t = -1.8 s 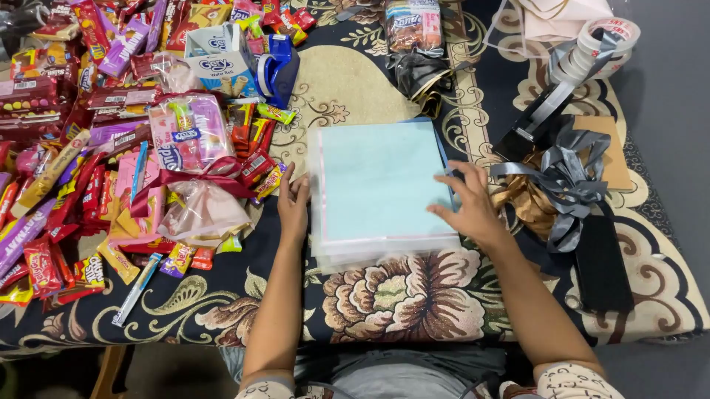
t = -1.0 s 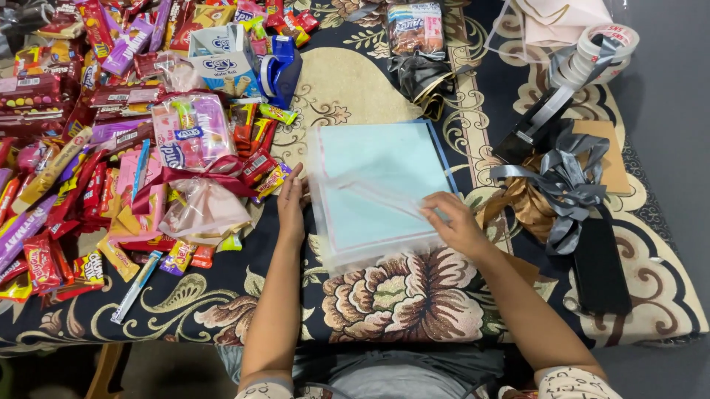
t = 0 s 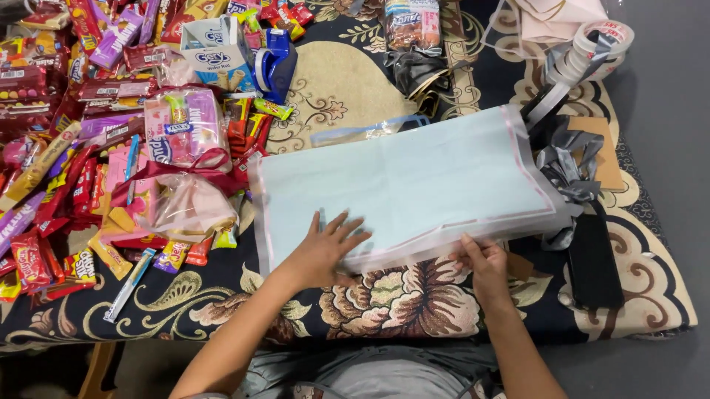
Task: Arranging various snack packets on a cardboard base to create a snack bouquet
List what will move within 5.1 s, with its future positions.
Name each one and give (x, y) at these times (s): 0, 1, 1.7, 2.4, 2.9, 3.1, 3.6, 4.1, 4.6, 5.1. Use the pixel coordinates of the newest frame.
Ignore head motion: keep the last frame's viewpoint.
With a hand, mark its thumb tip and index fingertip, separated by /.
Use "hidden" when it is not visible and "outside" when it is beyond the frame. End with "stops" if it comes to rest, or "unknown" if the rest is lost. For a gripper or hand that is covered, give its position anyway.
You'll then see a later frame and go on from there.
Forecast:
light blue wrapping sheet: (405, 191) (400, 151) (394, 184) (389, 197) (390, 198) (389, 196) (384, 197) (387, 196) (383, 200) (386, 202)
left hand: (356, 288)/(371, 236) (291, 36)/(285, 49) (377, 199)/(380, 171) (372, 221)/(379, 193) (374, 194)/(374, 174) (377, 192)/(378, 169) (344, 181)/(340, 159) stops
right hand: (462, 236)/(464, 243) (462, 283)/(458, 290) (464, 332)/(465, 338) (651, 253)/(596, 258) (414, 195)/(408, 174) (389, 189)/(387, 164) (423, 179)/(434, 154) (375, 186)/(379, 157) (410, 197)/(415, 169) (620, 162)/(628, 166)

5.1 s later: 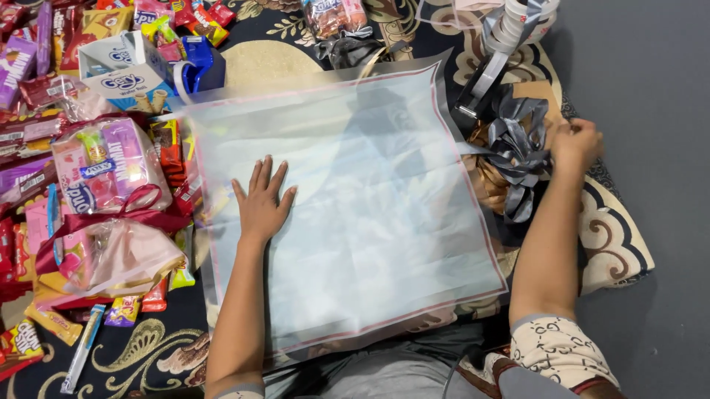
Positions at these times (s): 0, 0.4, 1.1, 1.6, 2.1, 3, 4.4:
brown cardboard rectangle: (537, 111) (545, 114) (326, 191) (323, 202) (328, 196) stops
left hand: (294, 187)/(286, 163) (293, 188)/(285, 163) (211, 182)/(240, 160) (229, 177)/(259, 165) (288, 184)/(288, 168) (252, 190)/(260, 174) (173, 160)/(112, 149)
right hand: (566, 121)/(573, 124) (551, 136)/(564, 138) (368, 176)/(381, 145) (357, 221)/(350, 203) (368, 202)/(363, 182) (356, 201)/(359, 188) (360, 192)/(365, 169)

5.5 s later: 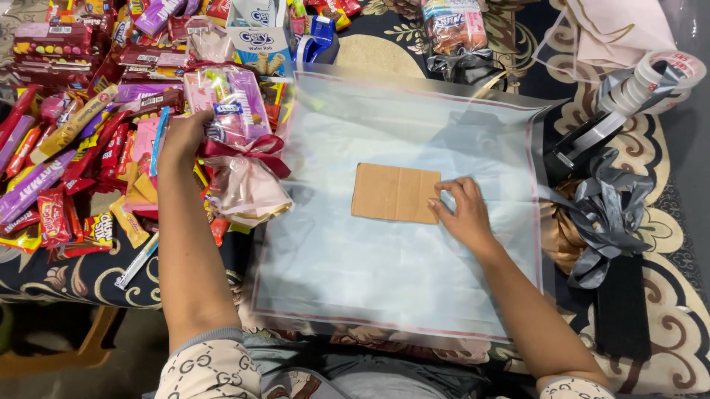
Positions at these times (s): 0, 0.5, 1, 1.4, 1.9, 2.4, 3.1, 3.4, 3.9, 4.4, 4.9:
brown cardboard rectangle: (396, 193) (395, 192) (393, 194) (386, 195) (382, 200) (383, 202) (383, 196) (385, 194) (398, 192) (407, 187) (407, 187)
wrapped pink snack bouquet with maroon ribbon: (231, 124) (231, 77) (266, 91) stops
red Ritz packet: hidden (251, 167) (251, 167) (251, 167) (245, 169) (224, 150) (206, 146) (240, 152) (389, 208) (400, 213) (399, 212)
left hand: (215, 117)/(203, 125) (213, 75)/(214, 89) (265, 99)/(255, 109) (194, 163)/(177, 161) (243, 191)/(214, 170) (212, 170)/(185, 152) (223, 169)/(210, 163) (188, 156)/(193, 154) (356, 182)/(359, 197) (356, 195)/(357, 190) (356, 200)/(355, 188)

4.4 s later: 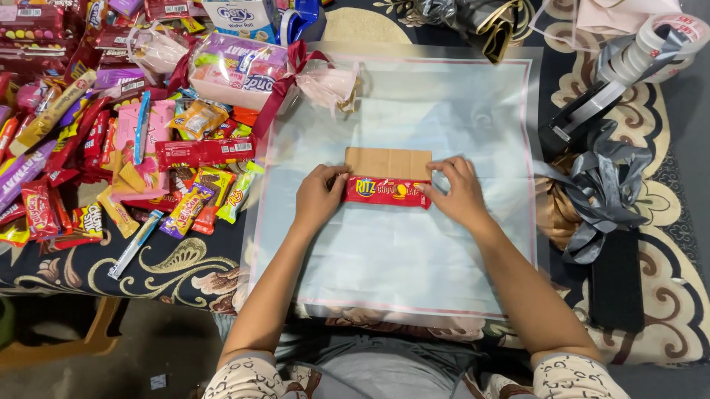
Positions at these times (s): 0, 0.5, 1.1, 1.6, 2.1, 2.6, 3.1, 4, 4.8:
red Ritz packet: (205, 152) (205, 152) (207, 151) (241, 115) (397, 172) (371, 231) (395, 189) (390, 190) (389, 191)
left hand: (346, 176)/(348, 171) (347, 182)/(346, 169) (221, 170)/(223, 153) (242, 133)/(230, 120) (380, 182)/(371, 170) (384, 186)/(383, 169) (325, 155)/(331, 160) (351, 193)/(342, 178) (352, 194)/(341, 175)
right hand: (423, 187)/(430, 167) (423, 186)/(430, 167) (423, 182)/(430, 168) (439, 167)/(437, 162) (428, 187)/(430, 166) (441, 186)/(424, 176) (442, 179)/(443, 165) (422, 217)/(419, 184) (426, 215)/(425, 179)

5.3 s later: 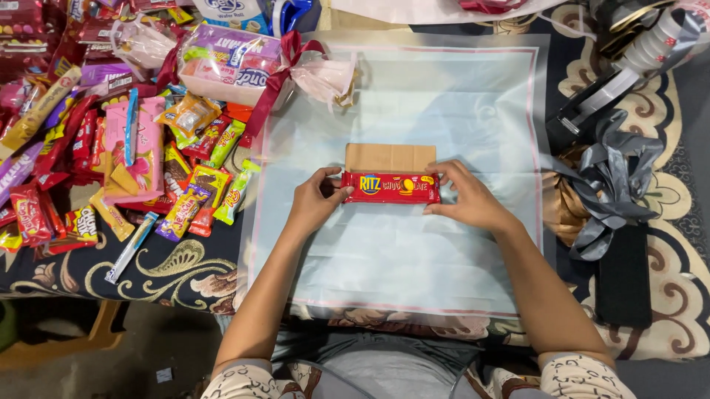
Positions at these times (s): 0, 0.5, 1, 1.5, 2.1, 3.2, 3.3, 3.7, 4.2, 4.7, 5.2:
brown Marie Susu biscuit packet: hidden hidden hidden hidden hidden hidden hidden hidden hidden (90, 69) (285, 79)
pink wafer packet: (133, 149) (133, 149) (133, 149) (133, 149) (119, 156) (134, 122) (148, 142) stops
thin blue snack stick: (131, 126) (131, 126) (131, 126) (131, 126) (115, 107) (147, 117) (165, 136) stops
left hand: (352, 192)/(340, 173) (219, 162)/(207, 155) (227, 180)/(205, 167) (199, 109)/(177, 75) (164, 119)/(132, 108) (124, 94)/(121, 83) (138, 90)/(134, 75) (145, 87)/(135, 88) (171, 87)/(139, 87) (116, 79)/(50, 64) (249, 75)/(240, 66)
right hand: (427, 212)/(428, 172) (444, 165)/(442, 162) (444, 167)/(442, 164) (443, 167)/(441, 166) (442, 167)/(440, 167) (436, 165)/(435, 164) (436, 166)/(435, 165) (437, 166)/(435, 164) (437, 167)/(436, 165) (437, 166)/(435, 165) (451, 157)/(448, 154)

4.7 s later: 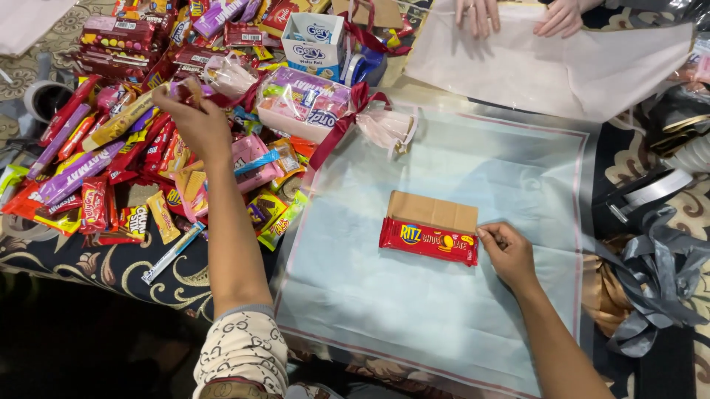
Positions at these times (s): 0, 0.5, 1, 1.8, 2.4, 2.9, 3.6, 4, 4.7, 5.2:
brown Marie Susu biscuit packet: (191, 93) (365, 133) (458, 207) (509, 183) (457, 203) (434, 213) stops
left hand: (208, 104)/(162, 85) (337, 126)/(327, 115) (435, 187)/(436, 187) (448, 252)/(454, 239) (431, 266)/(459, 250) (435, 263)/(459, 251) (447, 254)/(459, 251) (448, 255)/(461, 250) (447, 250)/(461, 247) (443, 263)/(459, 249)
right hand: (481, 231)/(479, 230) (498, 226)/(494, 222) (496, 229)/(501, 214) (519, 223)/(529, 211) (495, 205)/(489, 193) (440, 202)/(439, 195) (432, 211)/(436, 200) (431, 211)/(434, 200) (441, 205)/(438, 197) (448, 206)/(450, 190)

